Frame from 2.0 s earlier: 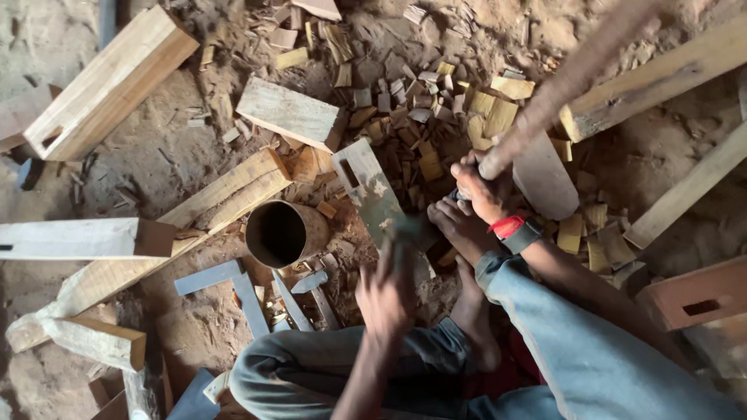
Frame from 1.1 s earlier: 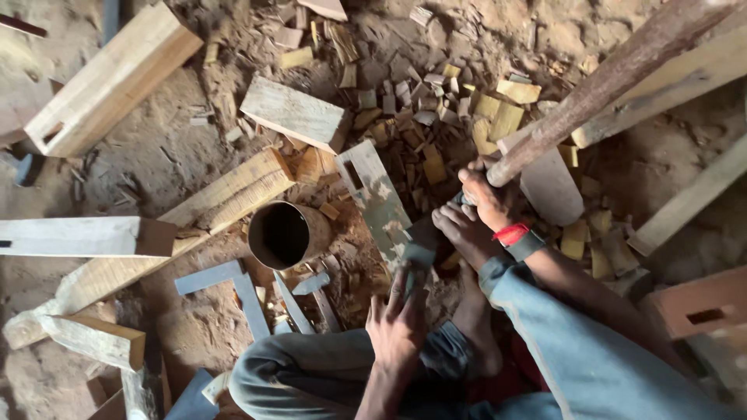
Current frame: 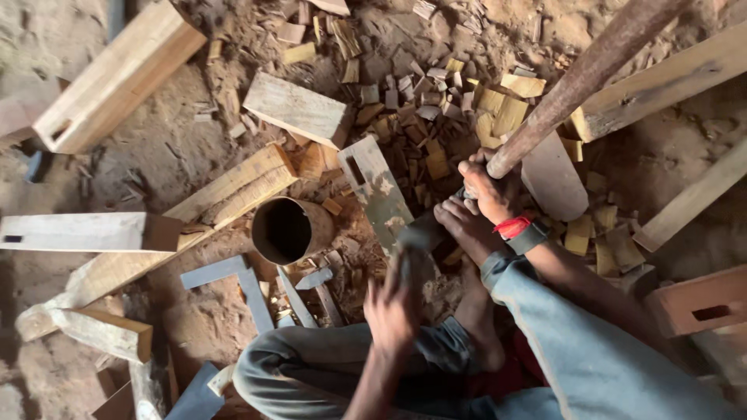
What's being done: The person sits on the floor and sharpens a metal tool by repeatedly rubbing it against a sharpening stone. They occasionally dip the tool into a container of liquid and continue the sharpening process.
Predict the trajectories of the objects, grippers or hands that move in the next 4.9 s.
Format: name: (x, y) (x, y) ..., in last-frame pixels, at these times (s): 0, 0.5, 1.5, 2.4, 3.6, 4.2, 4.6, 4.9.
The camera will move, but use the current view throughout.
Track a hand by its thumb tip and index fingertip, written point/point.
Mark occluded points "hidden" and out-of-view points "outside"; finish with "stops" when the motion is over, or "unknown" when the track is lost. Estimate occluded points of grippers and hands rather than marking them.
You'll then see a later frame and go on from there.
gray-green sharpening stone: (411, 253) (415, 270) (400, 220) (413, 256) (415, 261) (403, 234) (403, 233) (412, 253)
left hand: (410, 274)/(410, 247) (416, 277)/(414, 251) (402, 259)/(405, 231) (417, 278)/(415, 248) (413, 277)/(412, 245) (408, 272)/(408, 241) (407, 273)/(408, 242) (413, 273)/(412, 244)
right hand: (465, 165)/(478, 171) (466, 168)/(479, 166) (467, 167)/(480, 165) (460, 162)/(477, 172) (465, 165)/(479, 168) (477, 157)/(478, 165) (467, 166)/(480, 167) (467, 167)/(477, 166)

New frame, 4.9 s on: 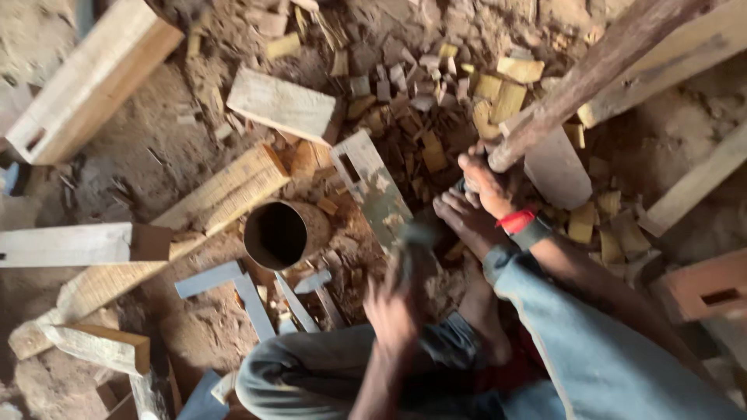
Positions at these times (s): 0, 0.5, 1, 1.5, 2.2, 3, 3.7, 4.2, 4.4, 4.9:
gray-green sharpening stone: (412, 250) (402, 229) (397, 227) (423, 263) (406, 235) (353, 276) (344, 277) stops
adze with long wooden handle: (542, 121) (536, 120) (536, 115) (536, 122) (530, 116) (544, 119) (530, 111) stops
left hand: (414, 270)/(412, 241) (410, 270)/(411, 242) (408, 268)/(410, 240) (420, 282)/(419, 252) (410, 261)/(409, 233) (371, 290)/(365, 269) (385, 278)/(373, 258) stops
right hand: (464, 157)/(475, 155) (471, 152)/(467, 160) (465, 157)/(473, 155) (464, 162)/(477, 160) (462, 157)/(475, 164) (449, 204)/(454, 201) (443, 225)/(390, 199) (426, 219)/(372, 199) (420, 217)/(368, 201) (426, 220)/(376, 202)

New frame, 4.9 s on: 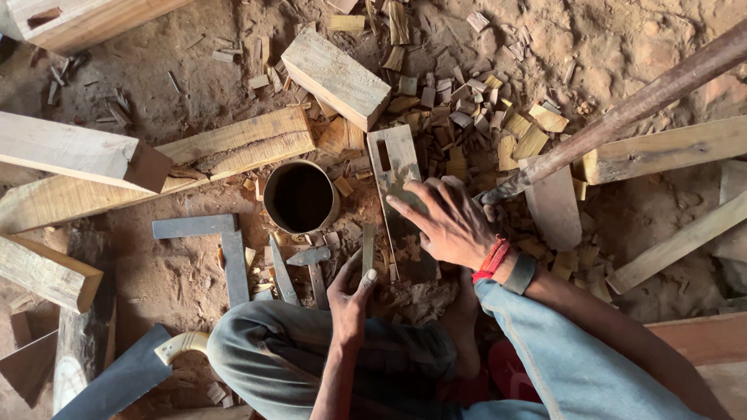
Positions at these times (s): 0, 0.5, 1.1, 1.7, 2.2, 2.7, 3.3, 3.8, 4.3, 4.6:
gray-green sharpening stone: (369, 251) (371, 262) (402, 241) (406, 224) (407, 221) stops
adze with long wooden handle: (575, 144) (575, 144) (574, 143) (591, 115) (540, 111) (427, 159) (432, 161) (421, 169) (378, 152) (414, 225)
left hand: (375, 272)/(365, 251) (363, 273)/(367, 253) (386, 242)/(378, 231) (392, 230)/(382, 216) (442, 229)/(406, 180) (380, 271)/(362, 228) (377, 265)/(370, 229) (378, 273)/(375, 254) (365, 251)/(358, 232) (380, 292)/(373, 261)
right hand: (428, 228)/(390, 196) (427, 234)/(401, 204) (489, 181)/(487, 180) (517, 142)/(511, 149) (454, 166)/(451, 173) (407, 282)/(386, 246) (463, 258)/(435, 233) (346, 252)/(345, 213) (328, 201)/(325, 178) (345, 249)/(343, 227)

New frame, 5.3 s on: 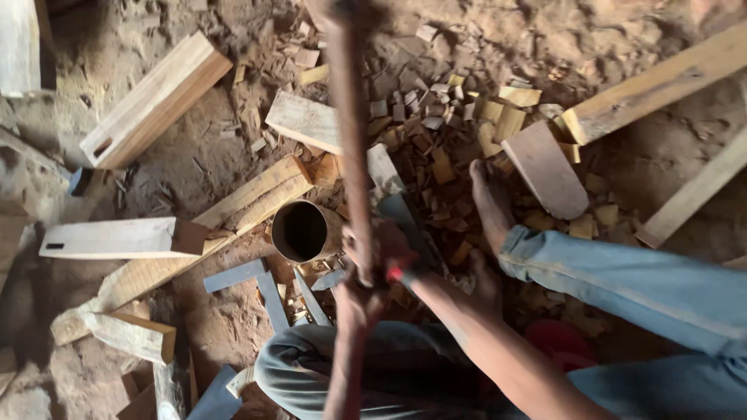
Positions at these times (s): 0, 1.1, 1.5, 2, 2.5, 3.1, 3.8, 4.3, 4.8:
adze with long wooden handle: (357, 192) (415, 224) (441, 245) (394, 196) (372, 170) (367, 164) (405, 207) (361, 172) (341, 171)
left hand: (382, 276)/(369, 259) (393, 296)/(388, 270) (402, 311)/(397, 289) (385, 279)/(382, 266) (377, 263)/(371, 250) (373, 256)/(369, 242) (384, 289)/(386, 275) (383, 268)/(375, 255) (374, 273)/(365, 257)
right hand: (348, 244)/(344, 228) (361, 262)/(361, 247) (370, 275)/(372, 262) (358, 246)/(359, 233) (348, 225)/(351, 215) (350, 222)/(355, 212) (363, 259)/(370, 252) (353, 235)/(359, 222) (339, 236)/(344, 217)

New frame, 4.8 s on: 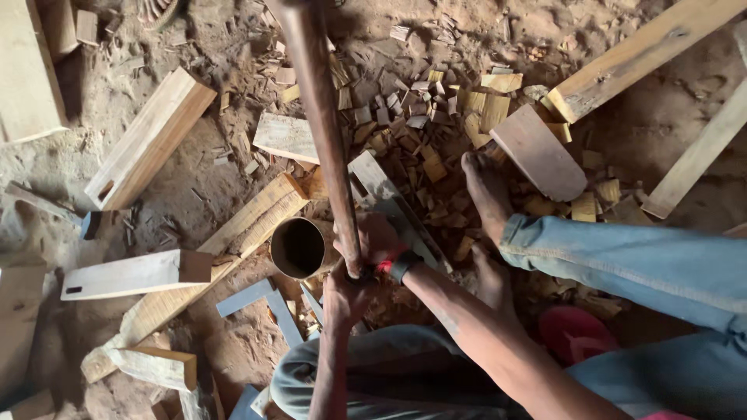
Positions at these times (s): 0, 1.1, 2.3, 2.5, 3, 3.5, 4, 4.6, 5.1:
gray-green sharpening stone: (398, 223) (398, 223) (405, 221) (406, 222) (407, 227) (410, 237) (410, 237) (410, 237) (403, 231)
adze with long wooden handle: (336, 181) (337, 192) (507, 41) (540, 51) (548, 92) (545, 101) (546, 108) (540, 116) (536, 120)
left hand: (380, 278)/(369, 264) (378, 278)/(367, 267) (453, 229)/(386, 217) (450, 236)/(385, 220) (450, 245)/(385, 226) (328, 230)/(340, 231) (329, 229)/(330, 232) (399, 218)/(411, 209) (438, 257)/(417, 217)
right hand: (343, 245)/(345, 226) (336, 242)/(340, 219) (452, 44)/(480, 65) (496, 82)/(517, 98) (511, 112)/(526, 129) (517, 108)/(526, 127) (499, 122)/(511, 142) (492, 130)/(510, 149) (485, 131)/(506, 146)

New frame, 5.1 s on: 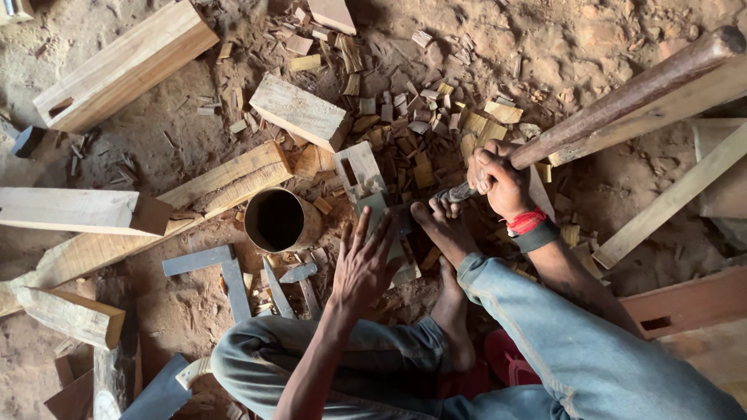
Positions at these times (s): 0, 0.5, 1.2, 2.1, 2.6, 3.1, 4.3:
gray-green sharpening stone: (381, 229) (382, 235) (372, 223) (359, 241) (359, 240) (373, 243) (368, 206)
adze with long wooden handle: (529, 154) (497, 144) (499, 124) (536, 137) (529, 146) (517, 151) (509, 150)
left hand: (405, 261)/(394, 219) (394, 245)/(389, 208) (397, 238)/(349, 204) (385, 267)/(360, 252) (360, 250)/(343, 228) (388, 263)/(380, 234) (369, 226)/(372, 204)
right hand: (482, 152)/(496, 171) (461, 145)/(453, 150) (450, 139)/(459, 156) (493, 140)/(499, 165) (482, 148)/(495, 168) (471, 151)/(488, 169) (462, 157)/(479, 172)

